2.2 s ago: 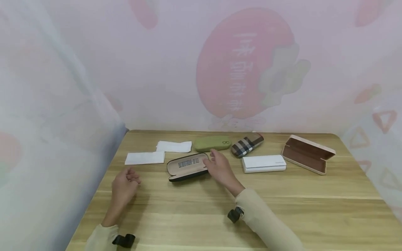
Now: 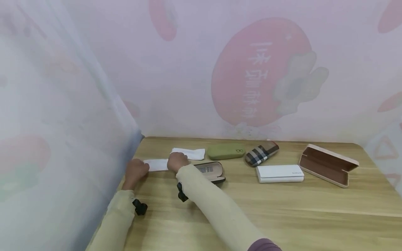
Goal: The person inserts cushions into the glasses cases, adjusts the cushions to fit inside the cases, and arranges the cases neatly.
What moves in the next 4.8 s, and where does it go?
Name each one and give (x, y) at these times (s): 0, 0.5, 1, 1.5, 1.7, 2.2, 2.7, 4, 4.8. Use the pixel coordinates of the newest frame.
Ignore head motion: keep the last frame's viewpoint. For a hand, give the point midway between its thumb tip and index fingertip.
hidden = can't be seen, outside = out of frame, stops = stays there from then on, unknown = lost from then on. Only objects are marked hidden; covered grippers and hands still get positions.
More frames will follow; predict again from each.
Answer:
folded white cloth cushion: (157, 165) (156, 165) (155, 165) (156, 166) (156, 166) (161, 162) (174, 164) (203, 176) (202, 178)
left hand: (137, 168) (139, 170) (138, 170) (137, 167) (137, 168) (143, 166) (155, 168) (181, 178) (180, 180)
right hand: (167, 164) (167, 163) (163, 163) (165, 160) (165, 159) (166, 151) (180, 152) (212, 166) (212, 166)

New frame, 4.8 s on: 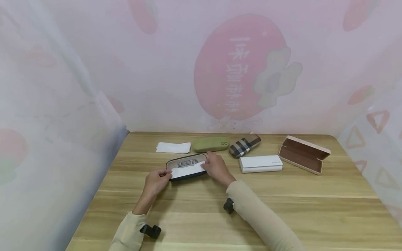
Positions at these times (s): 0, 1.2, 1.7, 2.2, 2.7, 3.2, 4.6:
black oval glasses case: (187, 168) (185, 169) (187, 169) (187, 173) (189, 179) (188, 180) (180, 181)
left hand: (165, 173) (168, 168) (166, 169) (167, 172) (168, 182) (163, 180) (155, 178)
right hand: (197, 159) (188, 164) (188, 167) (190, 169) (191, 171) (195, 171) (192, 173)

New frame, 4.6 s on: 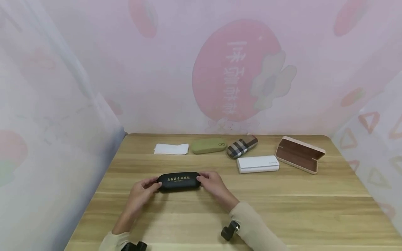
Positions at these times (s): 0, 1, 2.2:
black oval glasses case: (179, 181) (156, 176) (156, 176)
left hand: (153, 180) (130, 179) (193, 170)
right hand: (190, 174) (167, 165) (246, 156)

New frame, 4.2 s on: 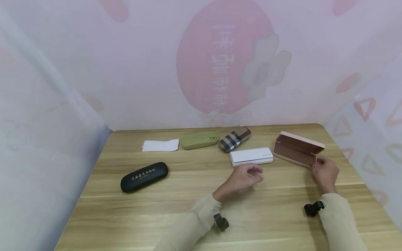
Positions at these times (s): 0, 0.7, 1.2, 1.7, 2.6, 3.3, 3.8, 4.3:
beige rectangular glasses case with brown lining: hidden (303, 163) (301, 175) (295, 179) (287, 181) (261, 184) (234, 183) (216, 179)

